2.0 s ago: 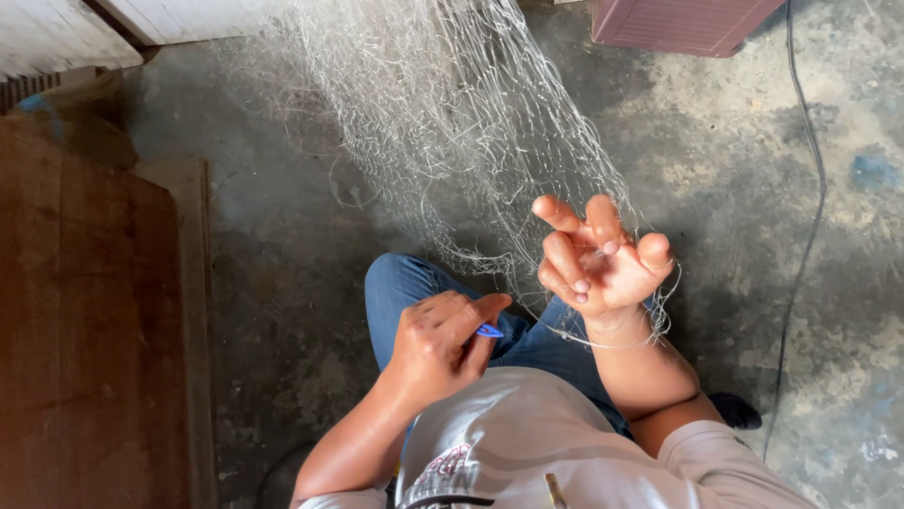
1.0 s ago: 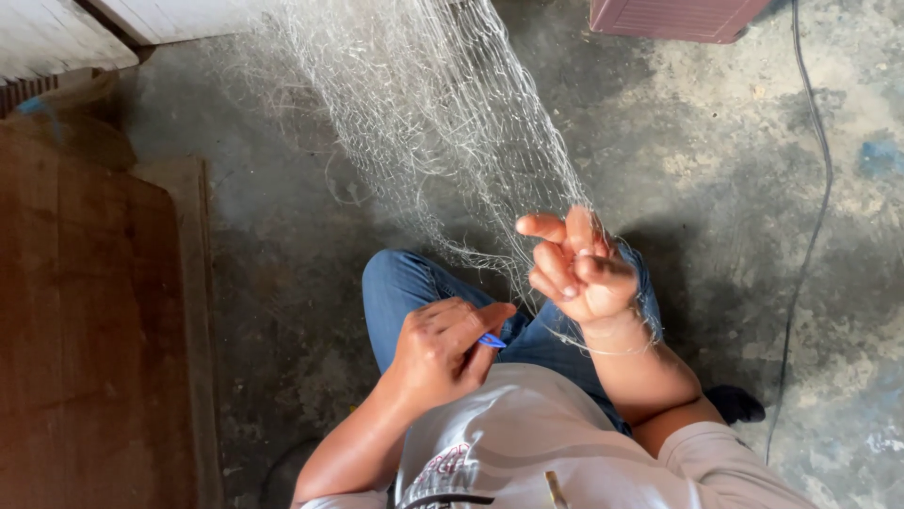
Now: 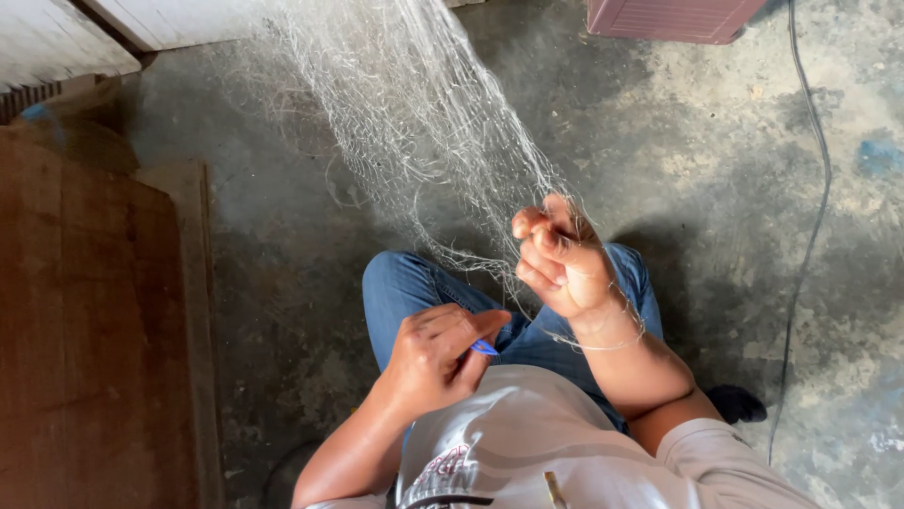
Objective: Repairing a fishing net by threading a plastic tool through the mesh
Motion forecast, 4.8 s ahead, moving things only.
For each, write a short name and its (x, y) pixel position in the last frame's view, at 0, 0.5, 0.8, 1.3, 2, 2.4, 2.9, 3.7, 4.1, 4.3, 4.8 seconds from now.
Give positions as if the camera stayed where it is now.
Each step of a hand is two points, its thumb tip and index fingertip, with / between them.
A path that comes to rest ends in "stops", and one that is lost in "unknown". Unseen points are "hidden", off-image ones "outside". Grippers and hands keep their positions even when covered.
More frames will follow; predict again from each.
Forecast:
blue plastic netting needle: (483, 348) (481, 348) (491, 349) (493, 347) (492, 343) (491, 344) (488, 351) (459, 263) (486, 247) (511, 264) (197, 276)
left hand: (490, 331)/(507, 323) (487, 332)/(501, 326) (492, 334)/(508, 323) (496, 333)/(513, 322) (496, 327)/(510, 318) (497, 326)/(509, 320) (502, 335)/(511, 325) (429, 240)/(455, 231) (476, 255)/(475, 236) (494, 272)/(495, 234) (184, 294)/(180, 268)
right hand: (539, 233)/(567, 240) (555, 239)/(578, 245) (552, 244)/(575, 245) (542, 250)/(575, 246) (538, 247)/(568, 236) (529, 248)/(564, 242) (529, 255)/(569, 249) (525, 237)/(564, 235) (521, 256)/(552, 250) (515, 257)/(542, 247) (492, 241)/(541, 234)

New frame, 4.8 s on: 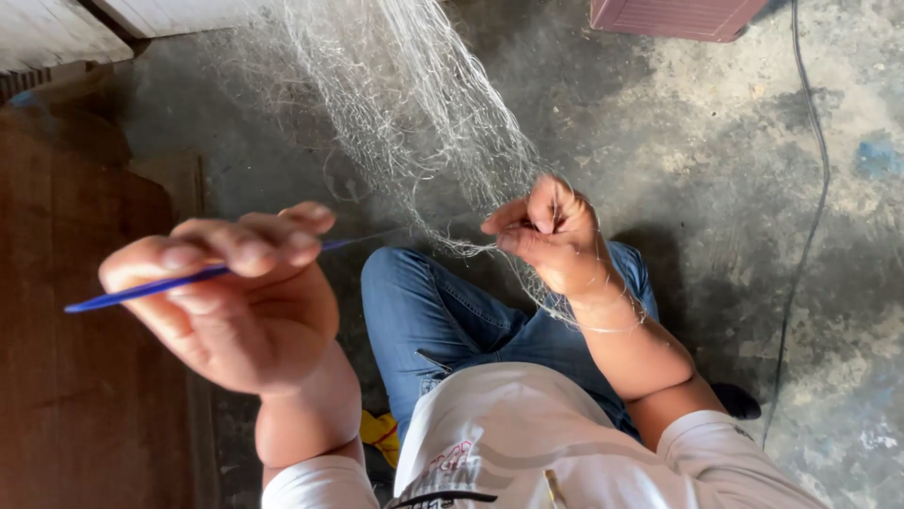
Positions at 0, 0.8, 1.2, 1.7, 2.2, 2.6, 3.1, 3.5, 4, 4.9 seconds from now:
white nylon fishing net: (431, 113) (429, 108) (412, 102) (407, 102) (412, 104) (413, 103) (423, 107) (425, 107) (434, 105) (427, 122)
blue plastic netting needle: (198, 277) (436, 198) (434, 197) (426, 200) (418, 203) (415, 202) (419, 195) (411, 193) (412, 159) (367, 364)
left hand: (185, 296)/(181, 268) (479, 207)/(478, 213) (474, 204)/(472, 213) (469, 205)/(466, 214) (463, 203)/(462, 212) (461, 204)/(460, 210) (455, 198)/(436, 159) (419, 181)/(429, 179) (448, 148)/(445, 155) (415, 332)/(432, 329)
right hand: (496, 240)/(545, 233) (510, 219)/(549, 210) (495, 191)/(502, 177) (475, 181)/(511, 163) (479, 176)/(520, 159) (493, 167)/(535, 159) (500, 177)/(538, 170) (498, 194)/(535, 183) (506, 230)/(541, 216) (497, 245)/(537, 240)

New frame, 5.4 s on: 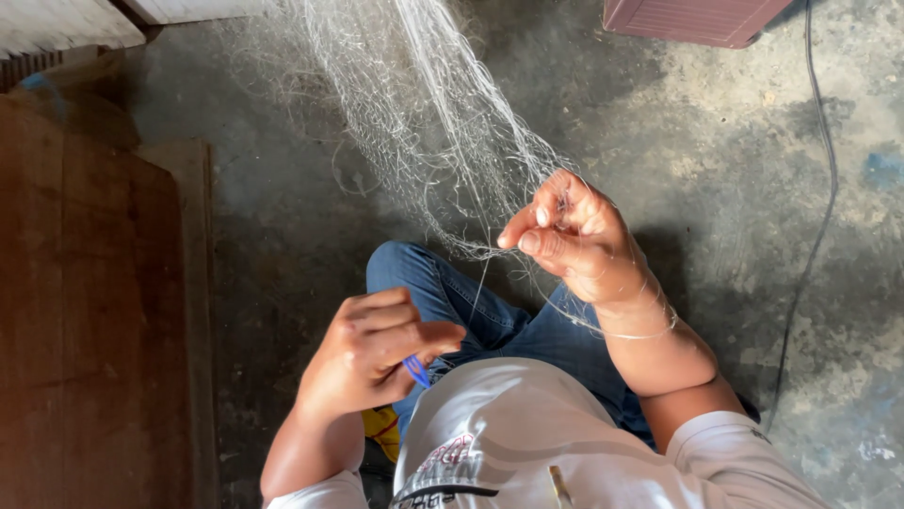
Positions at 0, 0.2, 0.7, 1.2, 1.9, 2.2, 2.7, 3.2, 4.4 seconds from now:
white nylon fishing net: (438, 113) (434, 112) (437, 112) (451, 106) (454, 111) (463, 114) (482, 118) (476, 120) (484, 104)
blue plastic netting needle: (415, 370) (430, 366) (414, 334) (407, 301) (435, 310) (426, 296) (502, 245) (468, 235) (454, 243)
left hand: (444, 348)/(465, 344) (453, 343)/(479, 337) (447, 316)/(462, 309) (445, 273)/(456, 272) (472, 288)/(481, 290) (460, 277)/(479, 263) (555, 275)/(537, 228) (511, 246)/(514, 248) (501, 227)/(503, 227)
right hand: (520, 240)/(548, 222) (519, 232)/(522, 200) (527, 202)/(519, 199) (550, 186)/(544, 188) (557, 210)/(550, 216) (661, 212)/(565, 193) (679, 230)/(578, 224) (589, 236)/(594, 234) (612, 236)/(607, 225)

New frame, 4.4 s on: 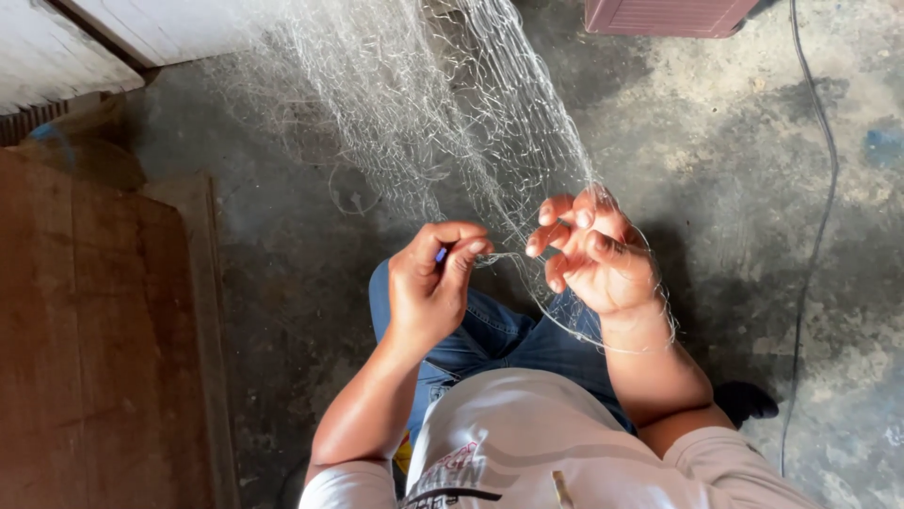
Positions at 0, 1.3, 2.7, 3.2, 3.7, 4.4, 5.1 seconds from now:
white nylon fishing net: (455, 120) (474, 112) (470, 122) (473, 113) (467, 114) stops
blue plastic netting needle: (441, 256) (455, 254) (550, 465) stops
left hand: (481, 238)/(483, 238) (482, 251)/(482, 248) (435, 371)/(443, 358) (420, 377)/(433, 366) (417, 374)/(423, 355) (476, 305)/(470, 254) (485, 294)/(489, 259)
right hand: (593, 238)/(588, 227) (735, 213)/(657, 203) (742, 224)/(674, 221) (711, 218)/(639, 203) (695, 216)/(627, 200) (663, 273)/(594, 238) (624, 273)/(572, 238)

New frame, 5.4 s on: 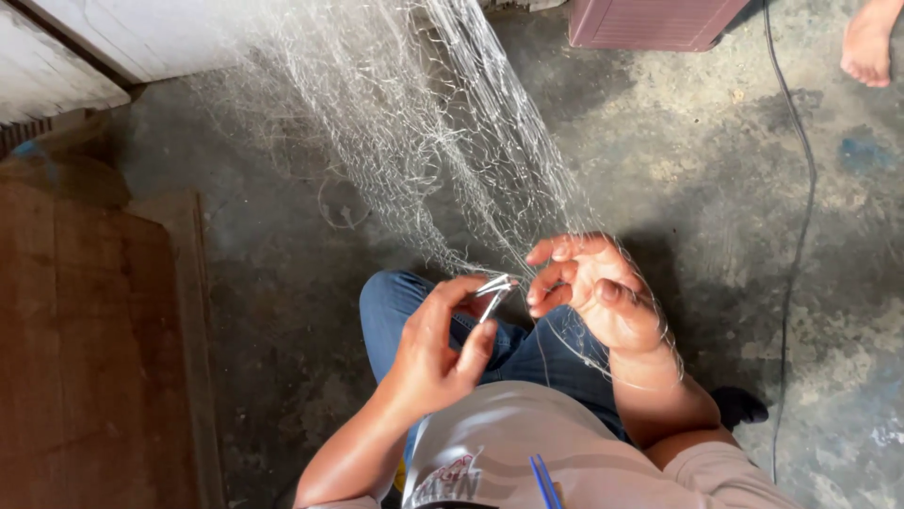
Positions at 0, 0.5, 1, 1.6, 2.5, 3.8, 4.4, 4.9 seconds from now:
white nylon fishing net: (445, 127) (439, 140) (438, 144) (440, 143) (432, 134) (423, 149) (429, 152) (430, 158)
metal nail clipper: (494, 291) (491, 294) (489, 292) (477, 292) (484, 295) (462, 314) (470, 312) (479, 303)
left hand: (490, 325)/(480, 279) (492, 320)/(484, 280) (484, 310)/(479, 279) (465, 305)/(471, 286) (516, 299)/(512, 291) (498, 305)/(489, 304) (493, 321)/(471, 294) (479, 312)/(478, 286)
right hand: (604, 290)/(556, 255) (600, 302)/(552, 263) (597, 304)/(551, 265) (600, 305)/(547, 266) (609, 261)/(551, 249) (536, 301)/(571, 296) (529, 307)/(576, 304) (535, 307)/(582, 308)

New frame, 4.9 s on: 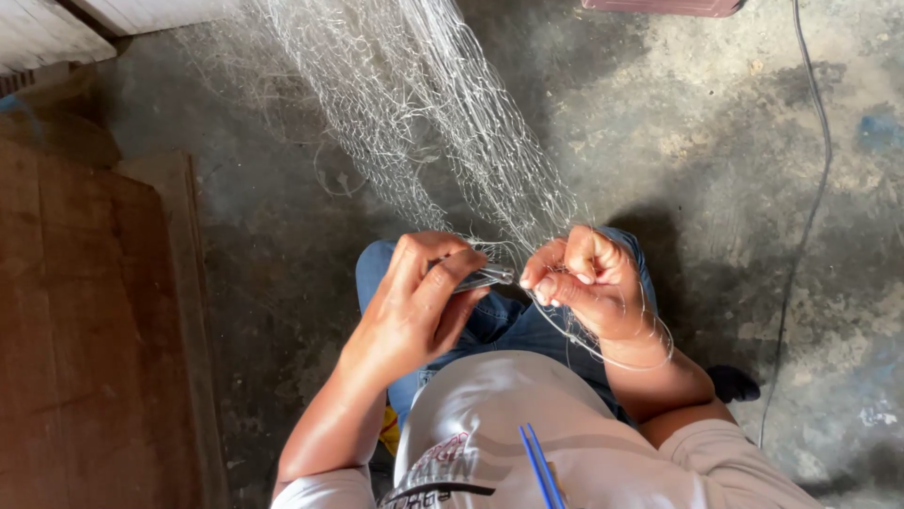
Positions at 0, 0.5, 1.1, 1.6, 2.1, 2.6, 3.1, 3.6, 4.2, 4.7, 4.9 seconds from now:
white nylon fishing net: (435, 120) (430, 126) (431, 127) (432, 122) (428, 112) (435, 107) (432, 106) (388, 114) (432, 108) (438, 100) (431, 98)
metal nail clipper: (484, 276) (488, 281) (497, 284) (495, 287) (399, 189) (375, 199) (474, 253) (487, 285) (466, 267) (485, 273) (505, 286)
left hand: (484, 285)/(483, 258) (486, 291)/(486, 266) (486, 293)/(489, 277) (486, 295)/(487, 284) (418, 206)/(440, 171) (418, 209)/(422, 207) (525, 263)/(530, 244) (544, 291)/(542, 289) (519, 260)/(518, 258) (541, 268)/(535, 271) (562, 279)/(555, 279)
right hand: (541, 282)/(589, 284) (534, 284)/(583, 283) (540, 281)/(586, 276) (539, 283)/(585, 279) (612, 310)/(591, 294) (735, 216)/(614, 254) (678, 256)/(570, 283) (434, 226)/(427, 218) (704, 182)/(551, 232) (638, 193)/(640, 199) (618, 213)/(631, 200)

